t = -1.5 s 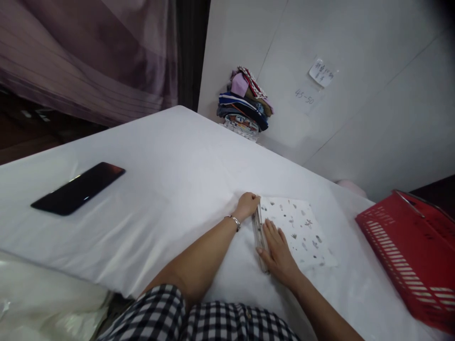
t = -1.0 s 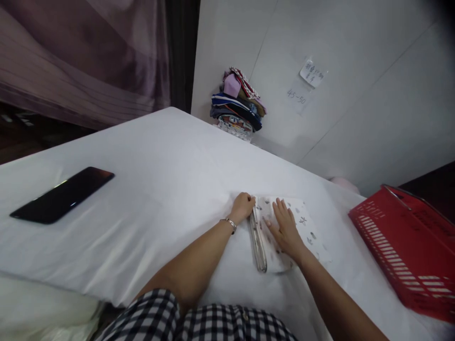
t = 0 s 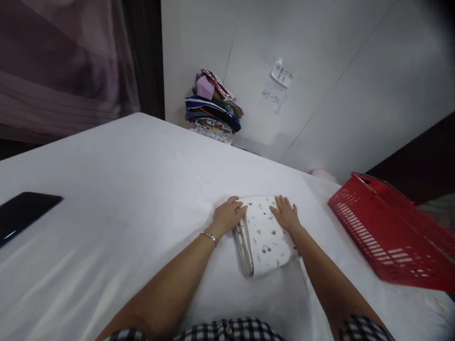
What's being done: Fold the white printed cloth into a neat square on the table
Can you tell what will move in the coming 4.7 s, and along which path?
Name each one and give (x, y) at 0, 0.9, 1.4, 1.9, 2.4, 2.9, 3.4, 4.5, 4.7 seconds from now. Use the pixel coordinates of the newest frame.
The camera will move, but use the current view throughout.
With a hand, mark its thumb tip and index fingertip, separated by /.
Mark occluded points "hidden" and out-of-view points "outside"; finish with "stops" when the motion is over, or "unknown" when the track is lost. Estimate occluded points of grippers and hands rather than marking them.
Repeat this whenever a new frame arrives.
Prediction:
left hand: (246, 209)/(246, 208) (236, 207)/(244, 204) (235, 205)/(242, 199) (233, 203)/(234, 199) (239, 221)/(236, 226) (242, 232)/(241, 237) (243, 232)/(242, 234) (240, 225)/(241, 226) (240, 225)/(241, 227)
right hand: (270, 208)/(274, 197) (262, 221)/(263, 208) (237, 250)/(239, 223) (244, 241)/(247, 221) (252, 233)/(248, 226) (255, 233)/(251, 230) (254, 232)/(251, 230) (249, 235)/(247, 228) (249, 233)/(247, 230)

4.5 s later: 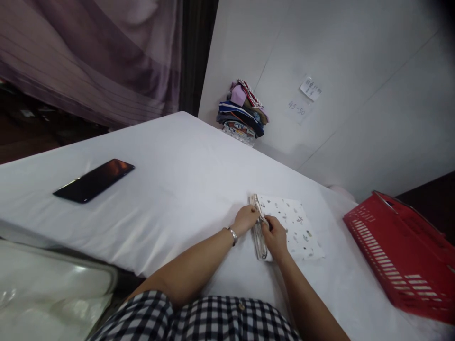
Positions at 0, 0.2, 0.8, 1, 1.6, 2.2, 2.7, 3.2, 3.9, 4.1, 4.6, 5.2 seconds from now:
left hand: (257, 214)/(257, 216) (257, 214)/(257, 216) (259, 215)/(257, 220) (258, 214)/(256, 220) (257, 217)/(258, 217) (261, 221)/(259, 224) (268, 227)/(261, 231) (261, 230)/(256, 228) (267, 233)/(261, 235) (272, 246)/(265, 248) (264, 247)/(260, 248) (259, 222)/(258, 223)
right hand: (265, 223)/(263, 217) (265, 221)/(263, 219) (271, 219)/(267, 220) (273, 218)/(269, 221) (273, 219)/(269, 221) (272, 219)/(268, 222) (270, 220)/(268, 223) (271, 222)/(268, 222) (274, 237)/(273, 226) (274, 237)/(273, 226) (271, 236)/(271, 227) (264, 217)/(262, 208)

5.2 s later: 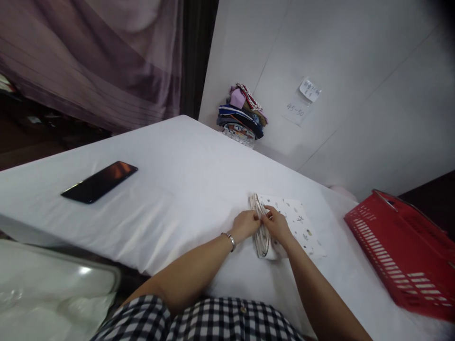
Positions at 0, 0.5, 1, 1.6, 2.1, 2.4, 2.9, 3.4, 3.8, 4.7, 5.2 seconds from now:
white printed cloth: (286, 227) (286, 226) (286, 227) (285, 227) (285, 227) (285, 225) (282, 226) (280, 226) (286, 227) (292, 233) (296, 237)
left hand: (259, 221)/(258, 222) (257, 224)/(257, 224) (259, 223)/(258, 221) (266, 228)/(264, 225) (265, 228)/(265, 227) (265, 226)/(264, 227) (265, 225)/(264, 226) (265, 226)/(264, 227) (255, 208)/(251, 206) (261, 212)/(252, 207) (276, 218)/(260, 212)
right hand: (264, 216)/(262, 207) (263, 208)/(260, 204) (263, 210)/(261, 205) (258, 202)/(257, 193) (253, 202)/(257, 190) (259, 201)/(262, 189) (274, 206)/(277, 196) (289, 211)/(291, 202) (308, 221)/(308, 224) (316, 238)/(313, 242) (320, 244)/(315, 249)

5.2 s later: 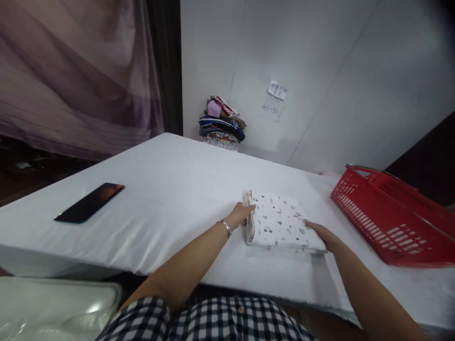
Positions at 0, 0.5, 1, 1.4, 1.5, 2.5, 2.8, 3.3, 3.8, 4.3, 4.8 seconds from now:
white printed cloth: (282, 221) (282, 224) (252, 224) (252, 226) (252, 226) (251, 229) (253, 226) stops
left hand: (256, 206)/(245, 205) (260, 204)/(257, 206) (228, 205)/(224, 207) (225, 217)/(218, 204) (225, 217)/(217, 204) (211, 229)/(214, 218) (211, 229)/(212, 218) (224, 230)/(222, 215) (242, 211)/(235, 200) (238, 212)/(231, 200) (241, 203)/(234, 192)
right hand: (304, 222)/(301, 228) (305, 224)/(303, 222) (277, 228)/(281, 223) (246, 252)/(244, 231) (247, 252)/(245, 231) (226, 236)/(222, 228) (221, 249)/(214, 235) (243, 230)/(237, 222) (252, 226)/(253, 213) (262, 218)/(265, 207) (258, 206)/(262, 197)

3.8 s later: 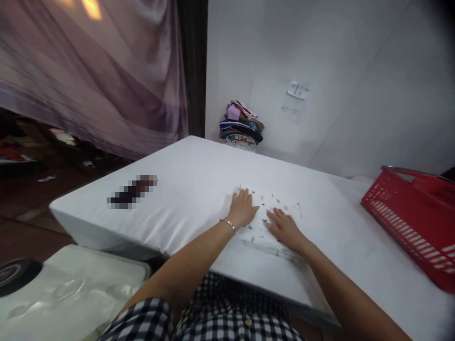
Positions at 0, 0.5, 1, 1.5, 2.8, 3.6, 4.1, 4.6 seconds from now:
white printed cloth: (268, 223) (268, 223) (268, 223) (268, 223) (271, 222) (273, 214) (261, 221) (263, 223)
left hand: (258, 208)/(252, 197) (255, 209)/(248, 197) (258, 200)/(251, 189) (256, 200)/(249, 190) (246, 205)/(241, 206) (249, 191)/(246, 190) (239, 194)/(234, 196) (234, 200)/(229, 190)
right hand: (269, 224)/(270, 212) (279, 217)/(283, 207) (275, 205)/(280, 197) (281, 208)/(285, 200) (298, 221)/(294, 223) (302, 225)/(299, 214) (296, 215)/(297, 206) (277, 207)/(278, 203)

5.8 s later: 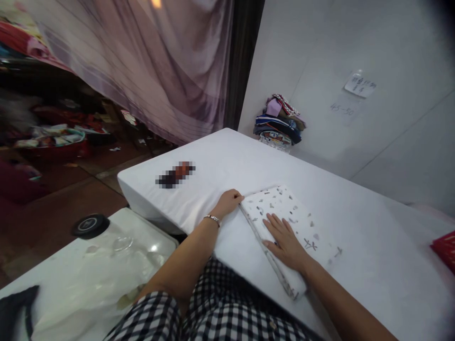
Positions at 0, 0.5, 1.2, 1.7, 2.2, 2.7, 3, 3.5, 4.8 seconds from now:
white printed cloth: (289, 231) (286, 233) (288, 232) (306, 226) (306, 225) (305, 224) (301, 224) stops
left hand: (243, 197)/(242, 201) (245, 191)/(244, 198) (266, 195)/(257, 196) (273, 208)/(267, 209) (279, 201)/(273, 204) (271, 204)/(272, 205) (271, 204)/(271, 206) (277, 201)/(273, 205) (276, 203)/(273, 206)
right hand: (266, 242)/(262, 220) (322, 245)/(322, 234) (320, 245)/(340, 236) (337, 232)/(342, 222) (278, 213)/(278, 202) (276, 215)/(275, 204) (286, 199)/(284, 198) (283, 195)/(283, 198) (284, 199)/(283, 200)

